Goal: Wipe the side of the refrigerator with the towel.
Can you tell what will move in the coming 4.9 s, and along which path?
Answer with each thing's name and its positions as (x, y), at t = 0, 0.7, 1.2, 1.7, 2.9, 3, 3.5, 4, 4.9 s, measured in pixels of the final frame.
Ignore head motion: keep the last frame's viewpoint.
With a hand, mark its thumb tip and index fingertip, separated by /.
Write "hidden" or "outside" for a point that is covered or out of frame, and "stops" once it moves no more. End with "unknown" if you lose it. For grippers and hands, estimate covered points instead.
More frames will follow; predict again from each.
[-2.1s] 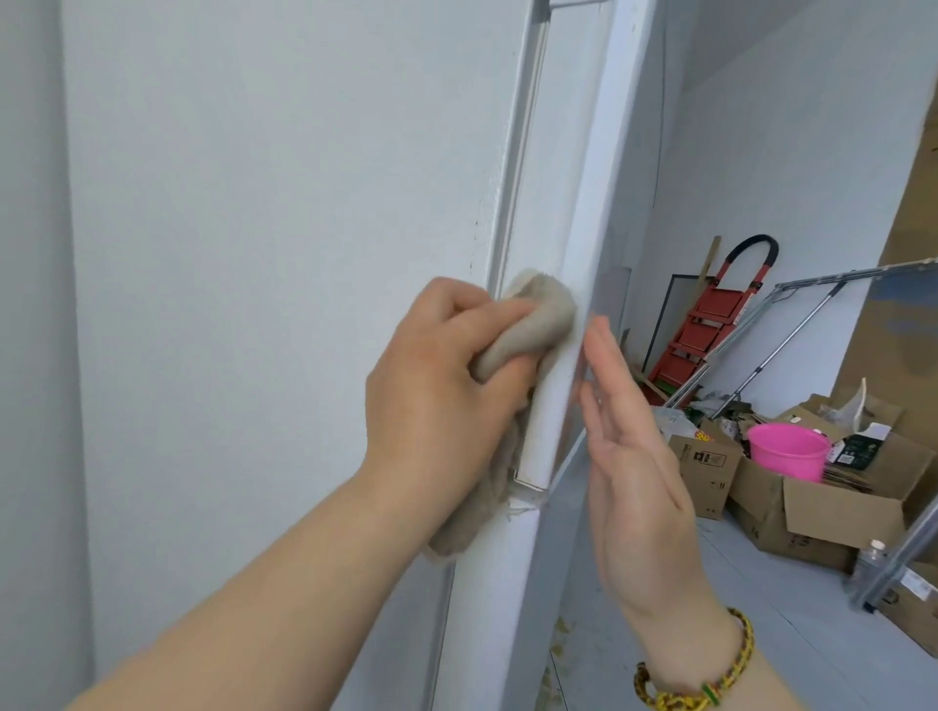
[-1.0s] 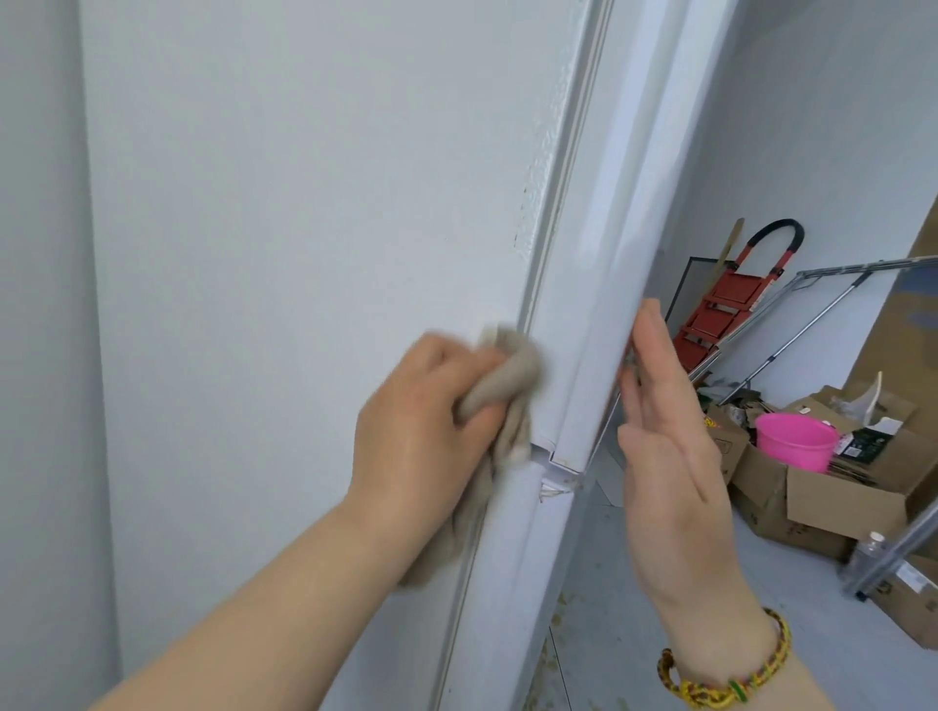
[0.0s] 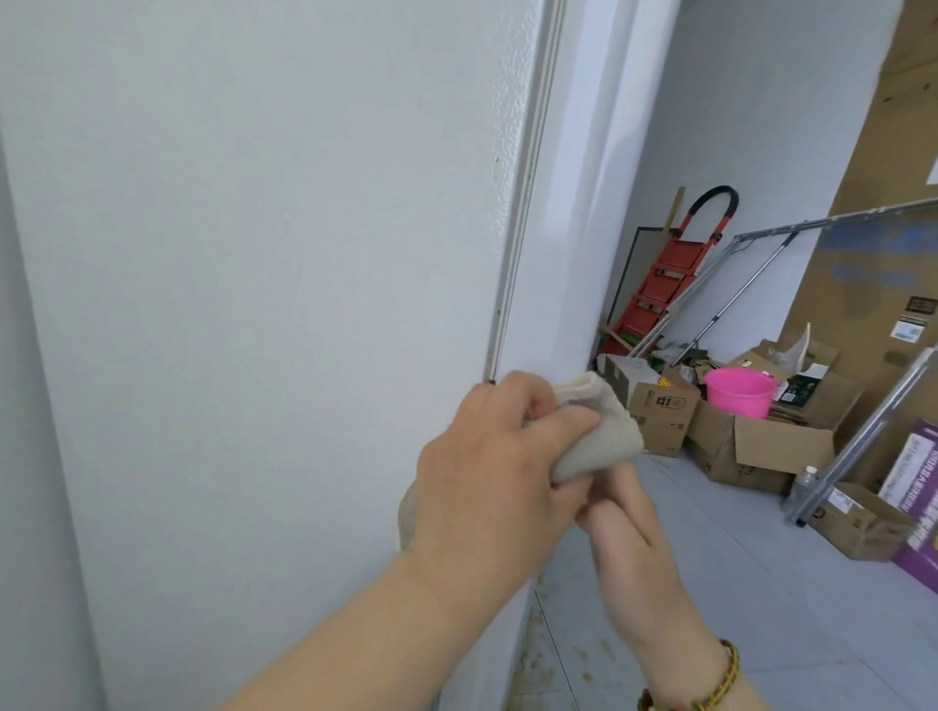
gray-beige towel: (594, 437) (448, 582) (492, 535) (506, 485) (520, 675) (523, 664) (506, 654) (463, 688) (470, 664)
left hand: (583, 449)/(599, 419) (479, 551)/(508, 511) (507, 497)/(519, 432) (500, 466)/(513, 419) (517, 676)/(535, 628) (521, 670)/(533, 624) (491, 646)/(514, 608) (448, 693)/(463, 644) (471, 678)/(473, 619)
right hand: (564, 516)/(550, 403) (560, 494)/(577, 397) (524, 514)/(561, 436) (523, 510)/(556, 443) (557, 557)/(538, 485) (558, 558)/(538, 487) (544, 557)/(548, 479) (505, 583)/(543, 508) (507, 663)/(522, 578)

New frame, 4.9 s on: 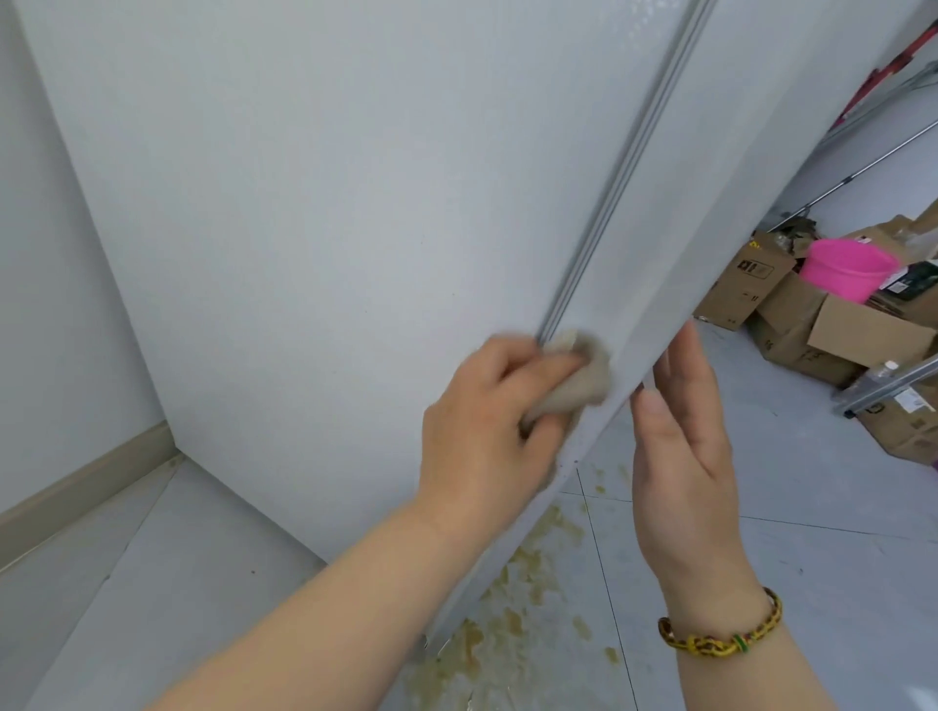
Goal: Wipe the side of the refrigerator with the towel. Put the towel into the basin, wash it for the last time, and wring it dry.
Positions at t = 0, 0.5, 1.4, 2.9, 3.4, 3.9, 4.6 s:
gray-beige towel: (569, 388) (562, 417) (539, 479) (455, 565) (456, 666) (469, 597) hidden
left hand: (567, 404)/(582, 338) (539, 421)/(569, 381) (527, 471)/(561, 450) (453, 547)/(456, 529) (418, 614)/(426, 606) (431, 517)/(449, 523) unknown
right hand: (638, 383)/(663, 303) (636, 383)/(669, 307) (682, 388)/(662, 311) unknown

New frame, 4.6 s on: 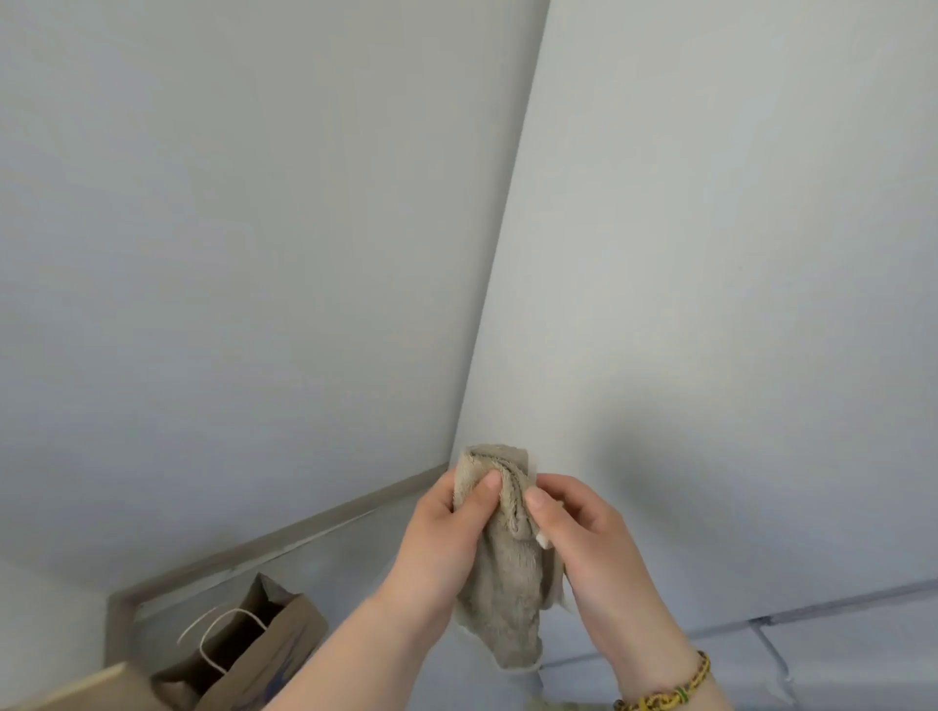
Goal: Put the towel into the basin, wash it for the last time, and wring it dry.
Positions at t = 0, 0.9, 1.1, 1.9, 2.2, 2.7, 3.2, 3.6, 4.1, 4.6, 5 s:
gray-beige towel: (504, 554) outside outside hidden hidden hidden outside hidden hidden outside hidden
left hand: (502, 473)/(517, 485) outside unknown
right hand: (513, 489)/(511, 496) outside outside unknown

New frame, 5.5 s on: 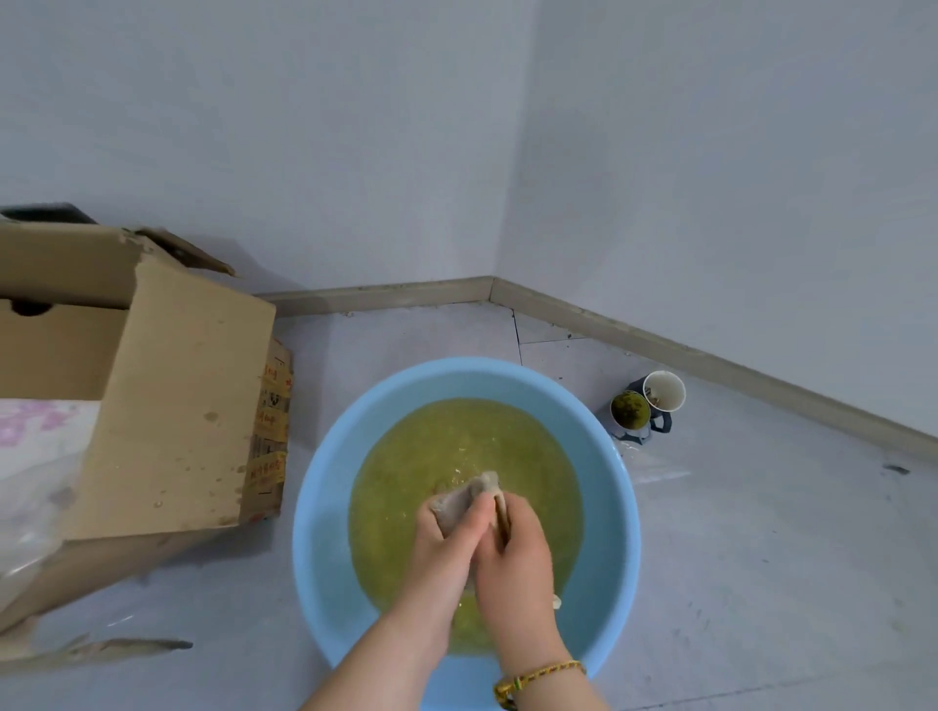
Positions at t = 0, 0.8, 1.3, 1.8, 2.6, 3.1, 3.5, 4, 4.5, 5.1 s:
gray-beige towel: (466, 509) (506, 582) (501, 605) (503, 559) (511, 538) (496, 547) (510, 609) (501, 558) (550, 512) (542, 603)
left hand: (486, 489)/(478, 489) (529, 515)/(516, 555) (493, 676)/(494, 624) (471, 560)/(488, 493) (525, 458)/(510, 483) (487, 467)/(507, 496) (501, 670)/(500, 661) (481, 525)/(499, 504) (508, 512)/(496, 474) (535, 549)/(545, 520)
right hand: (473, 499)/(467, 514) (520, 549)/(536, 559) (533, 619)/(511, 585) (492, 587)/(508, 580) (483, 559)/(506, 565) (489, 572)/(508, 563) (538, 527)/(528, 556) (501, 566)/(508, 568) (539, 549)/(553, 528) (551, 563)/(547, 551)

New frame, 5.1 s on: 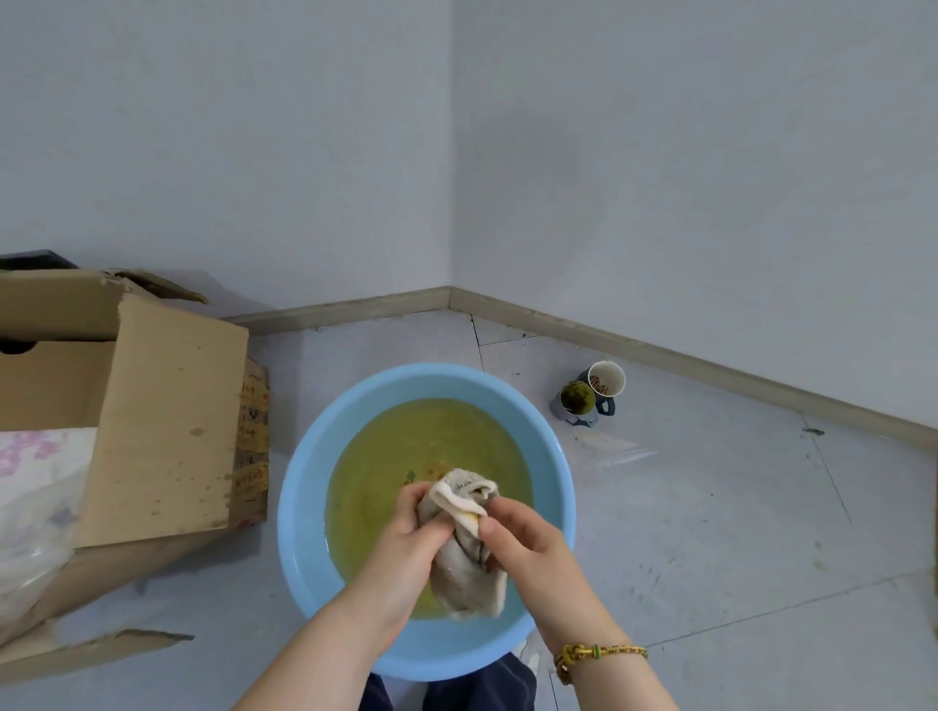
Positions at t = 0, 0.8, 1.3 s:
gray-beige towel: (465, 545) (528, 568) (561, 544)
left hand: (459, 507)/(466, 485) (527, 520)/(531, 519) (526, 488)/(530, 493)
right hand: (473, 517)/(467, 507) (557, 548)/(549, 493) (612, 517)/(612, 534)

